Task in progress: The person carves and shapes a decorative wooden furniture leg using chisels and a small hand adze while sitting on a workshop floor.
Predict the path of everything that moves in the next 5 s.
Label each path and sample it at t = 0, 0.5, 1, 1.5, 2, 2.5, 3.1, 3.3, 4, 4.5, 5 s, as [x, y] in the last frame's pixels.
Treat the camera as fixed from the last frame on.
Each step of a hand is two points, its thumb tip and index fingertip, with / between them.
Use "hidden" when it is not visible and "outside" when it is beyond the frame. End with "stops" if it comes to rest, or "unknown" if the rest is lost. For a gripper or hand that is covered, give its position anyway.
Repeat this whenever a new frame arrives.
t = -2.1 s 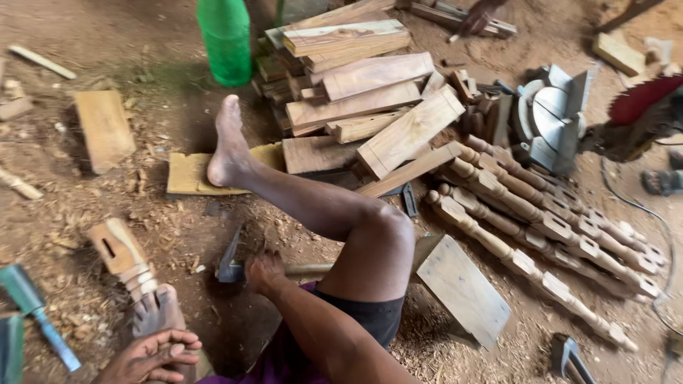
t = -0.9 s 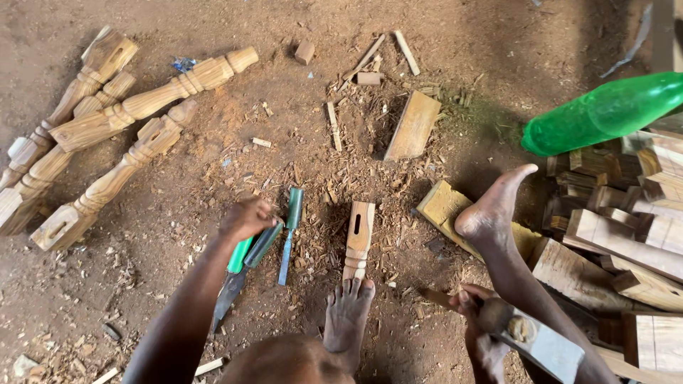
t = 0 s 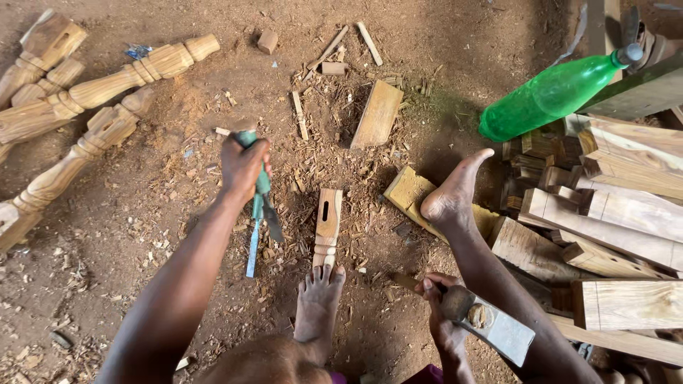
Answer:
small hand adze: [462, 307] [463, 299] [462, 295] [466, 307] [465, 320] [460, 307] [459, 329] [462, 328] [470, 330] [453, 312] [402, 290]
wide chisel with dark green handle: [261, 183] [300, 171] stops
chisel with bright green handle: [206, 260] [206, 260] [209, 235] [247, 192] [280, 177] [228, 246] [223, 252] stops
left hand: [268, 142]/[263, 141] [229, 180]/[222, 177] [220, 247]/[200, 230] [274, 194]/[266, 196] [306, 182]/[294, 163] [292, 229]/[281, 194] [324, 195]/[313, 158] [327, 231]/[332, 194] [329, 276]/[330, 240] [331, 265]/[329, 231] [226, 222]/[227, 204]
right hand: [429, 281]/[425, 280] [431, 280]/[432, 275] [428, 275]/[430, 271] [431, 281]/[430, 280] [427, 287]/[428, 284] [420, 280]/[422, 274] [418, 291]/[419, 284] [420, 290]/[419, 286] [422, 288]/[423, 283] [414, 296]/[413, 282] [388, 271]/[396, 274]

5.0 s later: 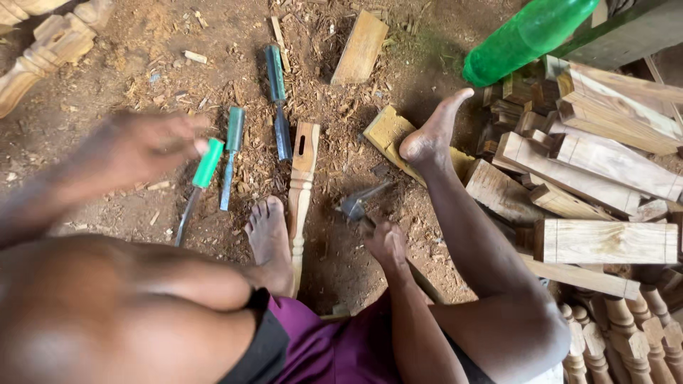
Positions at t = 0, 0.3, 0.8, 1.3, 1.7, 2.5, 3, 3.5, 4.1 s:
small hand adze: [381, 237] [395, 256] stops
turned wooden leg with pale streak: [299, 211] [299, 211] [320, 210] [359, 242] [353, 239] [352, 246] [337, 248] [349, 251] [309, 175]
left hand: [200, 149]/[200, 133] [208, 84]/[196, 44] [332, 110]/[337, 35] [406, 108]/[400, 25] [381, 75]/[383, 21] [362, 68]/[381, 30] outside/[380, 2] outside outside
right hand: [369, 218]/[376, 221] [306, 216]/[309, 213] [309, 225]/[317, 215] [333, 257]/[355, 216] [333, 263]/[356, 221] [330, 265]/[351, 221] [314, 261]/[338, 217] [317, 268]/[343, 221] [317, 221]/[315, 170]

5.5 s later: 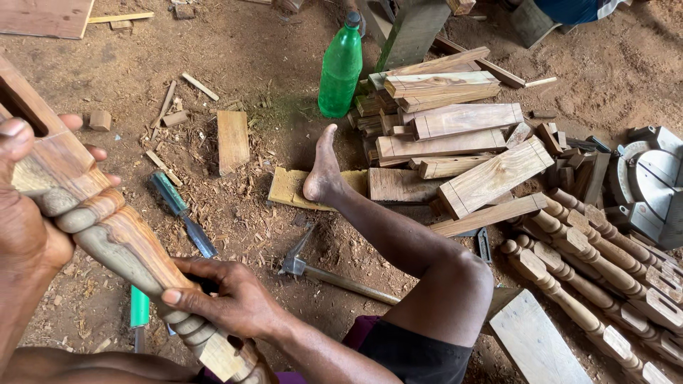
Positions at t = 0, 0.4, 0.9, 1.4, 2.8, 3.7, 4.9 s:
turned wooden leg with pale streak: [133, 254] [120, 257] [192, 223] [242, 233] [483, 92] stops
turned golden wooden leg: outside outside outside outside outside outside [2, 347]
left hand: [20, 138]/[62, 121] [79, 136]/[85, 120] [45, 112]/[82, 113] [123, 142]/[134, 163] [152, 175]/[133, 139] outside [78, 367]/[65, 360]
right hand: [172, 297]/[172, 266] [177, 350]/[202, 262] [253, 307]/[260, 279] [324, 123]/[319, 145] [355, 192]/[365, 179] [312, 130]/[320, 144] [317, 124]/[329, 139]

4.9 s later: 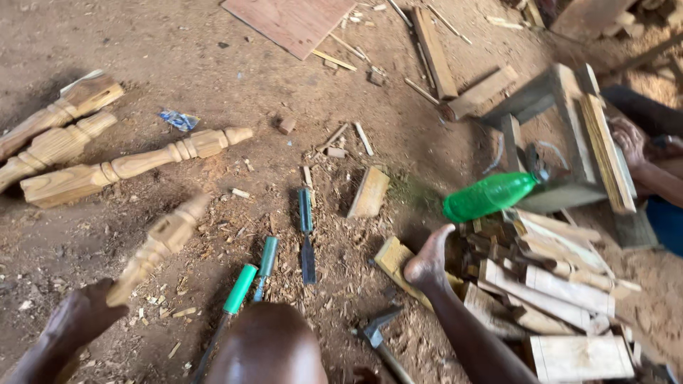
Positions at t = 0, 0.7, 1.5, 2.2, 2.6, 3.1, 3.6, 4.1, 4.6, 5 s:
turned golden wooden leg: [130, 277] [369, 241] [366, 283] [383, 320] [381, 320] [382, 319] [387, 319] [394, 321] [398, 325] [389, 325]
left hand: [116, 309]/[108, 294] [341, 235]/[378, 241] [365, 188]/[365, 157] [441, 184]/[455, 173] [434, 196]/[436, 174] [450, 213]/[421, 200] [444, 241]/[428, 191] [437, 294]/[464, 193] [443, 277]/[460, 200] [446, 236]/[435, 205]
right hand: [449, 226]/[437, 236] [371, 334]/[400, 270] [486, 237]/[445, 241] [468, 237]/[437, 246] [473, 241]/[441, 247] [472, 233]/[444, 238] [474, 238]/[439, 244] [472, 237]/[437, 242] [475, 239]/[436, 246] [468, 235]/[437, 242]

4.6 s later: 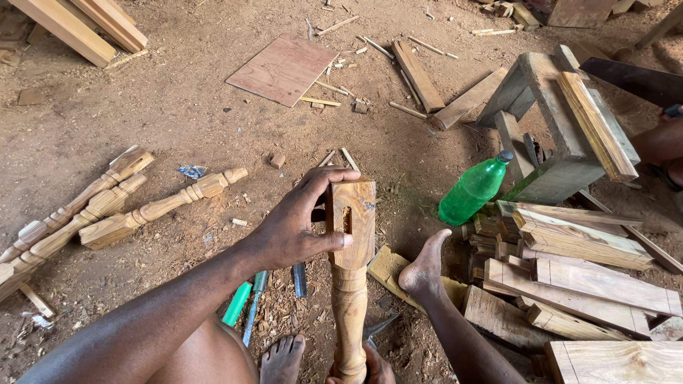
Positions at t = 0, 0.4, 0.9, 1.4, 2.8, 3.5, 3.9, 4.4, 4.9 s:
turned golden wooden leg: [349, 306] [344, 309] [332, 308] [311, 226] [301, 239] [289, 248] [291, 250] [293, 250] [291, 255]
left hand: [352, 241]/[356, 173] [343, 203]/[345, 184] [349, 232]/[342, 202] [325, 218]/[318, 187] [234, 134]/[226, 137] [176, 133]/[205, 131] [178, 134]/[207, 133] [236, 140]/[230, 126] [222, 148]/[220, 130]
right hand: [452, 231]/[430, 250] [448, 229]/[432, 246] [376, 286]/[374, 282] [454, 287]/[450, 290] [397, 372]/[399, 348] [396, 380]/[427, 343] outside/[425, 353] outside/[399, 375] outside/[400, 369]

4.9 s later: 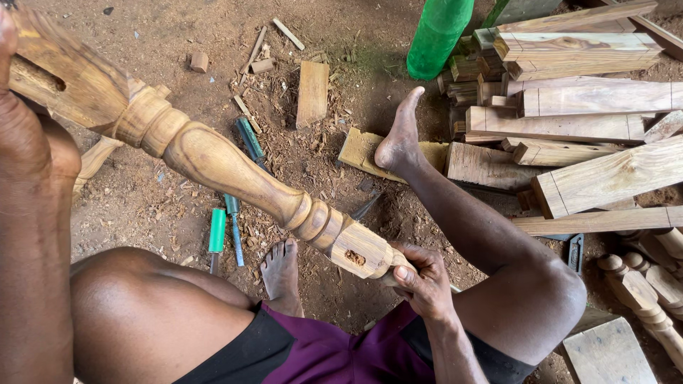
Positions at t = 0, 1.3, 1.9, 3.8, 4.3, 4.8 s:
turned golden wooden leg: [226, 171] [539, 129] [550, 70] stops
turned light wooden leg: [94, 160] hidden hidden hidden hidden [209, 169]
left hand: [18, 50]/[13, 23] [191, 53]/outside [179, 70]/[146, 9] unknown
right hand: [399, 271]/[380, 248] [462, 178]/[461, 176] [439, 127]/[439, 123] [398, 59]/[397, 104] [408, 63]/[402, 102] [415, 72]/[397, 113]

